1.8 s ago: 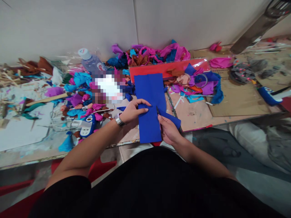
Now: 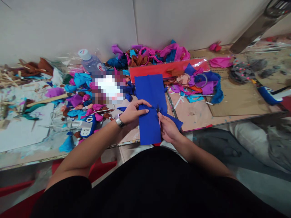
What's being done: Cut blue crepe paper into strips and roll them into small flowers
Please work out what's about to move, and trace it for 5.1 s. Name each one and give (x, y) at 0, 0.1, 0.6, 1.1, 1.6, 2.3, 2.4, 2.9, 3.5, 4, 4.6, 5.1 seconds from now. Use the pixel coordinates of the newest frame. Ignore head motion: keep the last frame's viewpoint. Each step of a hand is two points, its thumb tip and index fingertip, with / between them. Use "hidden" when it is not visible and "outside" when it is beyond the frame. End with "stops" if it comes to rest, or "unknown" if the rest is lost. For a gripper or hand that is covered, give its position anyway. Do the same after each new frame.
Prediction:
left hand: (150, 111)/(150, 107) (150, 111)/(150, 107) (150, 111)/(150, 107) (149, 106)/(148, 103) stops

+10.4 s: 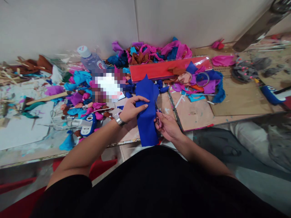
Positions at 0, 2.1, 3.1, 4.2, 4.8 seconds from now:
left hand: (149, 106)/(148, 102) (142, 103)/(147, 104) stops

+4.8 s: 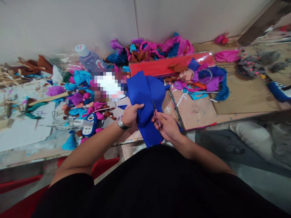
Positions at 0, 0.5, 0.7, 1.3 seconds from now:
left hand: (145, 104)/(144, 102) (145, 105)/(145, 104) (145, 105)/(145, 104) (146, 106)/(148, 107)

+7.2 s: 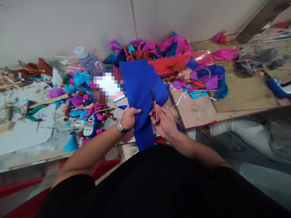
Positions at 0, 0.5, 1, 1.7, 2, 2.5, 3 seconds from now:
blue crepe paper sheet: (142, 99) (142, 99) (142, 100) (143, 105) stops
left hand: (137, 109)/(136, 110) (137, 110)/(138, 112) (138, 109)/(143, 106) (138, 105)/(140, 97) (136, 105)/(138, 96) (136, 106)/(138, 93) (137, 107)/(139, 97)

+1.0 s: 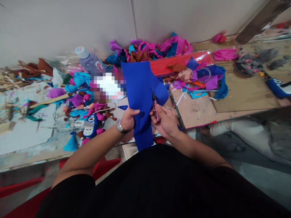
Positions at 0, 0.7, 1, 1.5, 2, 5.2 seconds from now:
small pink-handled scissors: (155, 106) (155, 110) (154, 109) (155, 108) (154, 105) (151, 100)
left hand: (139, 110)/(143, 106) (138, 105)/(140, 97) (137, 105)/(139, 96) (137, 106)/(138, 93) (137, 107)/(139, 97) (134, 102)/(142, 93)
right hand: (156, 103)/(154, 112) (155, 109)/(152, 116) (156, 107)/(153, 114) (156, 106)/(153, 114) (155, 104)/(152, 111) (153, 99)/(150, 105)

